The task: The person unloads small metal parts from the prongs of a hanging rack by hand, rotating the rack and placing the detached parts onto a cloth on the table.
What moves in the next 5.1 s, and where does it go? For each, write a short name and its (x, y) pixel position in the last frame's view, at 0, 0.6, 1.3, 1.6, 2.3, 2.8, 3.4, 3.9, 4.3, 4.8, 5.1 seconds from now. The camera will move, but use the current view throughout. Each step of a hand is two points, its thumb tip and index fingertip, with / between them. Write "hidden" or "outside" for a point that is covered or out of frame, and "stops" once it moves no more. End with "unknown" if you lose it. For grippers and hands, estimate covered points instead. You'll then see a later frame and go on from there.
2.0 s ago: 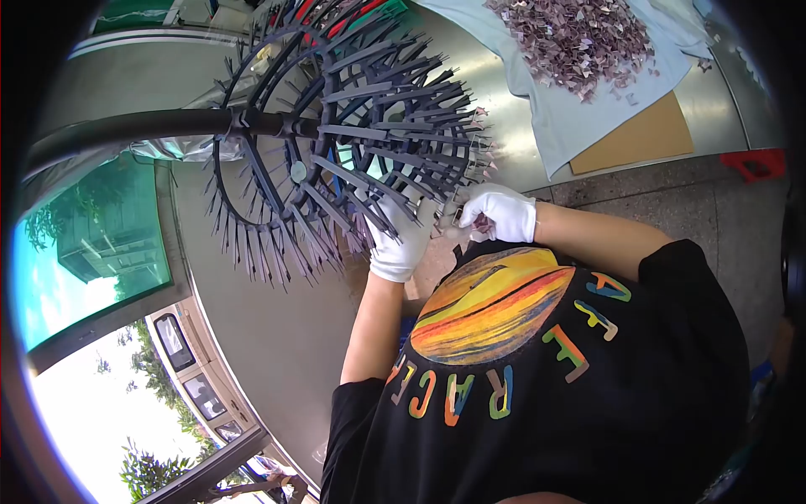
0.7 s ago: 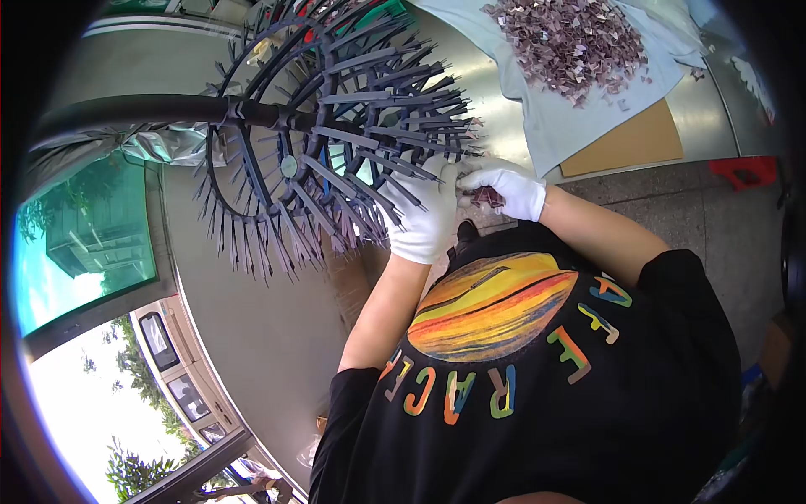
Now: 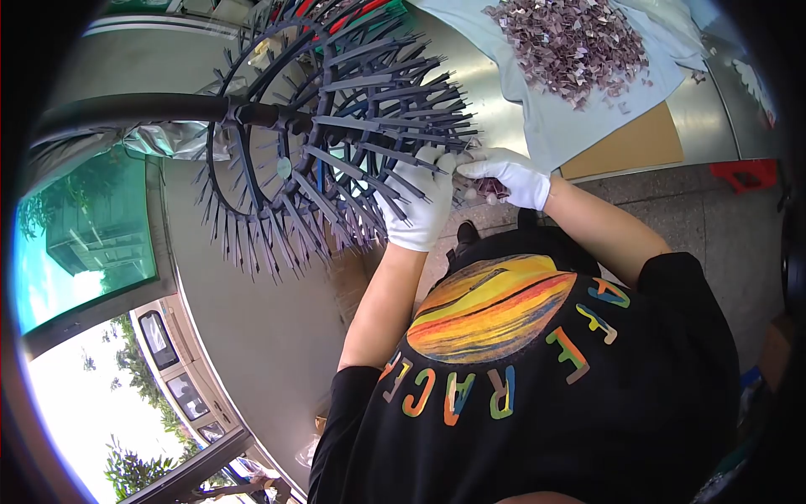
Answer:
dark round pronged rack: (331, 130) (337, 127) (331, 129) (334, 130) (334, 113) (337, 125) (210, 203) (241, 187) (220, 183) (338, 102) (328, 107)
handful of small pinkish metal parts: (491, 189) (531, 142) hidden hidden hidden hidden hidden hidden hidden hidden hidden
left hand: (444, 163)/(437, 164) (442, 173)/(439, 167) (442, 150)/(434, 138) (453, 150)/(445, 144) (468, 118)/(454, 109) (434, 252)/(431, 240) (311, 240)/(313, 235) (291, 239)/(293, 235) (298, 200)/(308, 196) (326, 200)/(339, 200) (336, 195)/(342, 197)
right hand: (461, 168)/(448, 168) (508, 124)/(503, 130) (514, 101)/(503, 100) (479, 157)/(463, 154) (541, 61)/(528, 48) (541, 1)/outside unknown

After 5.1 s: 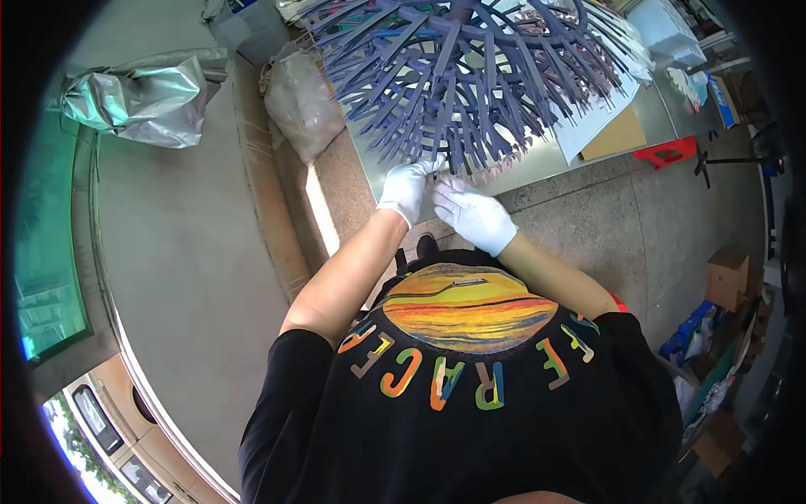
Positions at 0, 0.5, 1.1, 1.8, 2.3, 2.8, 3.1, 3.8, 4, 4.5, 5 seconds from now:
dark round pronged rack: (460, 57) (447, 63) (467, 50) (445, 42) (433, 45) (452, 43) (456, 45) (459, 63) (445, 68) (453, 63) (455, 64)
handful of small pinkish metal parts: hidden hidden hidden hidden (472, 193) (498, 186) (505, 180) (520, 171) (525, 183) (529, 162) (538, 158)
left hand: (439, 159)/(440, 164) (429, 161)/(428, 164) (471, 187)/(478, 163) (465, 158)/(460, 142) (475, 164)/(467, 151) (497, 191)/(504, 160) (513, 156)/(504, 145) (525, 144)/(520, 137) (516, 142)/(511, 137) (533, 134)/(527, 123) (520, 131)/(519, 121)
right hand: (464, 191)/(447, 181) (423, 197)/(417, 184) (479, 179)/(469, 163) (468, 194)/(460, 178) (476, 182)/(474, 172) (500, 174)/(496, 166) (506, 171)/(501, 159) (516, 159)/(507, 149) (514, 173)/(505, 167) (525, 150)/(517, 148) (530, 151)/(523, 144)

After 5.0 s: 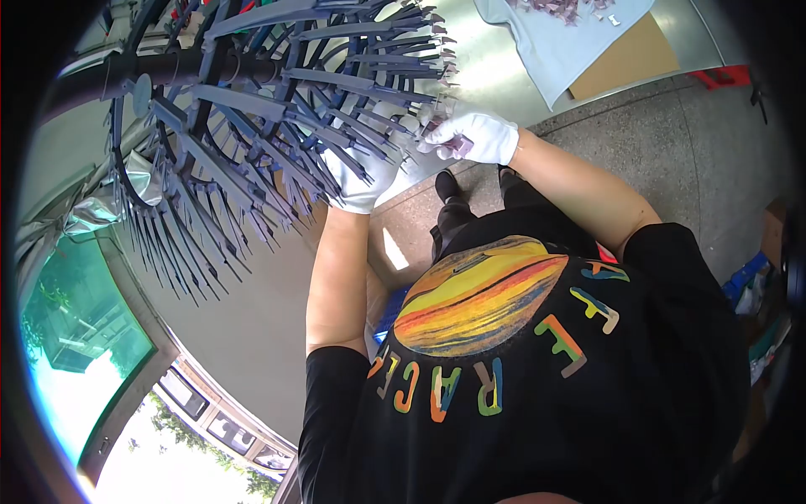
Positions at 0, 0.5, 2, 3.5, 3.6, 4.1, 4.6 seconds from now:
dark round pronged rack: (264, 101) (269, 100) (276, 122) (270, 127) (270, 122) stops
handful of small pinkish metal parts: (451, 140) (465, 126) (458, 125) (477, 142) (474, 140) (468, 135) (477, 160)
left hand: (401, 121)/(396, 107) (428, 177)/(400, 137) (419, 101)/(416, 102) (439, 160)/(409, 131) (458, 173)/(428, 131) (433, 124)/(425, 112) (424, 167)/(402, 152)
right hand: (433, 135)/(424, 127) (447, 111)/(423, 102) (446, 115)/(428, 116) (459, 118)/(443, 118) (451, 120)/(435, 119) (444, 125)/(429, 120) (455, 142)/(438, 147)

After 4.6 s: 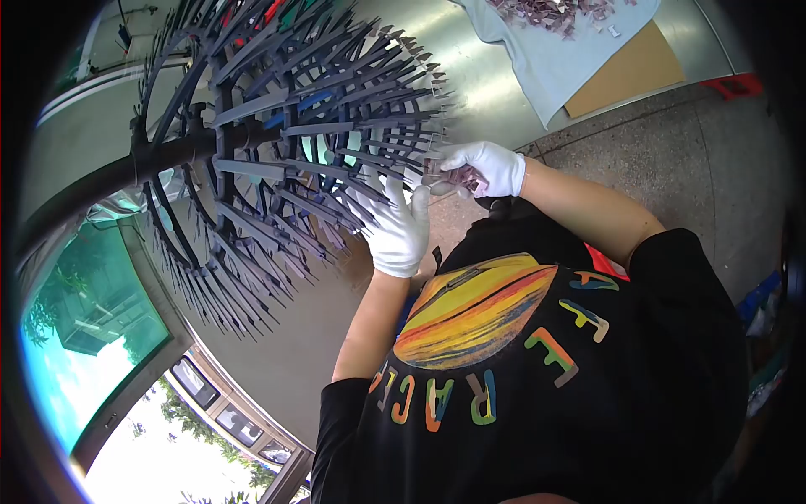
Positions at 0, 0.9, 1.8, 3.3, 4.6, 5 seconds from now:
dark round pronged rack: (277, 141) (283, 135) (287, 142) (286, 102) (280, 109) (277, 125)
handful of small pinkish metal parts: (466, 178) (536, 92) hidden hidden (407, 213) (431, 205)
left hand: (413, 185)/(392, 172) (409, 152)/(370, 142) (357, 246)/(351, 241) (372, 191)/(381, 188) (397, 184)/(409, 184) (397, 199)/(414, 193)
right hand: (444, 161)/(429, 166) (523, 70)/(513, 66) (469, 172)/(462, 171) (377, 218)/(373, 213) (409, 209)/(401, 193) (431, 197)/(416, 179)

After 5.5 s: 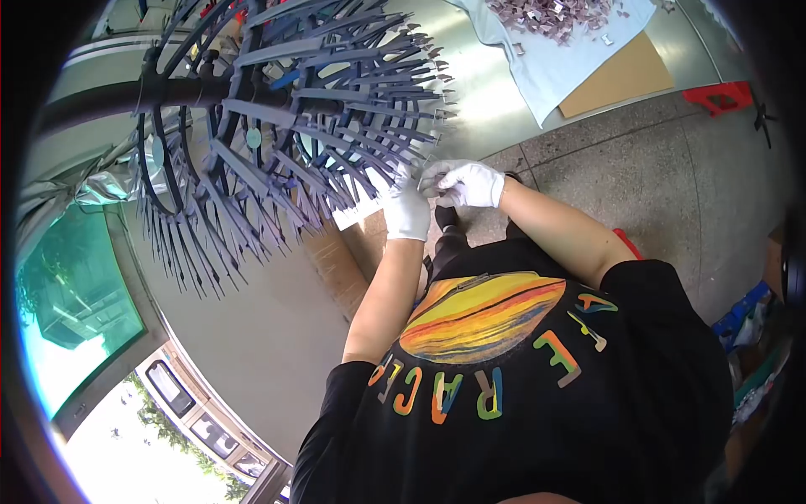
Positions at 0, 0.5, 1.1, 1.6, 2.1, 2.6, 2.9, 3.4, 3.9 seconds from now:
dark round pronged rack: (280, 113) (281, 123) (281, 121) (278, 130) (278, 135) (275, 143) (277, 142) (279, 133) (274, 128)
handful of small pinkish metal parts: (450, 189) (444, 175) (456, 153) (471, 166) (449, 172) (456, 173) (454, 173) (479, 167) hidden
left hand: (402, 166)/(408, 160) (408, 154)/(422, 149) (407, 158)/(418, 146) (415, 168)/(415, 157) (443, 166)/(436, 155) (429, 189)/(420, 174) (424, 194)/(427, 174) (413, 162)/(423, 151) (406, 198)/(424, 184)
right hand: (441, 183)/(424, 174) (433, 167)/(419, 161) (439, 146)/(428, 141) (458, 161)/(446, 157) (432, 164)/(424, 161) (447, 167)/(435, 164) (431, 166)/(429, 166) (463, 155)/(455, 156) outside

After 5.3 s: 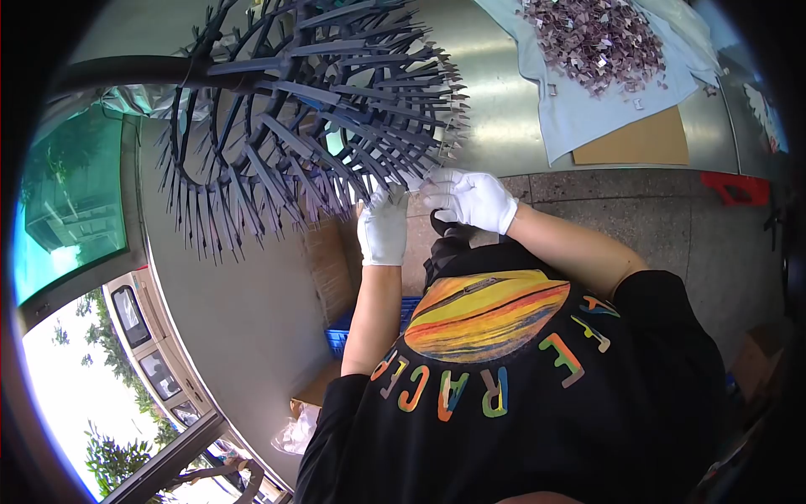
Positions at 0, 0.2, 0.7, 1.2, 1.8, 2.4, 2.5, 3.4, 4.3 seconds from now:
handful of small pinkish metal parts: hidden hidden hidden (455, 201) (440, 198) (456, 181) (457, 182) (449, 184) (449, 183)
left hand: (380, 192)/(391, 187) (384, 192)/(406, 175) (406, 177)/(420, 163) (400, 176)/(413, 178) (403, 173)/(417, 167) (449, 194)/(439, 159) (439, 174)/(429, 147) (401, 187)/(406, 176) (419, 177)/(407, 154)
right hand: (453, 183)/(430, 180) (435, 178)/(416, 171) (432, 176)/(422, 169) (447, 191)/(429, 181) (431, 190)/(418, 182) (444, 169)/(424, 158) (444, 170)/(424, 158) (455, 183)/(438, 171) (450, 182)/(432, 170)

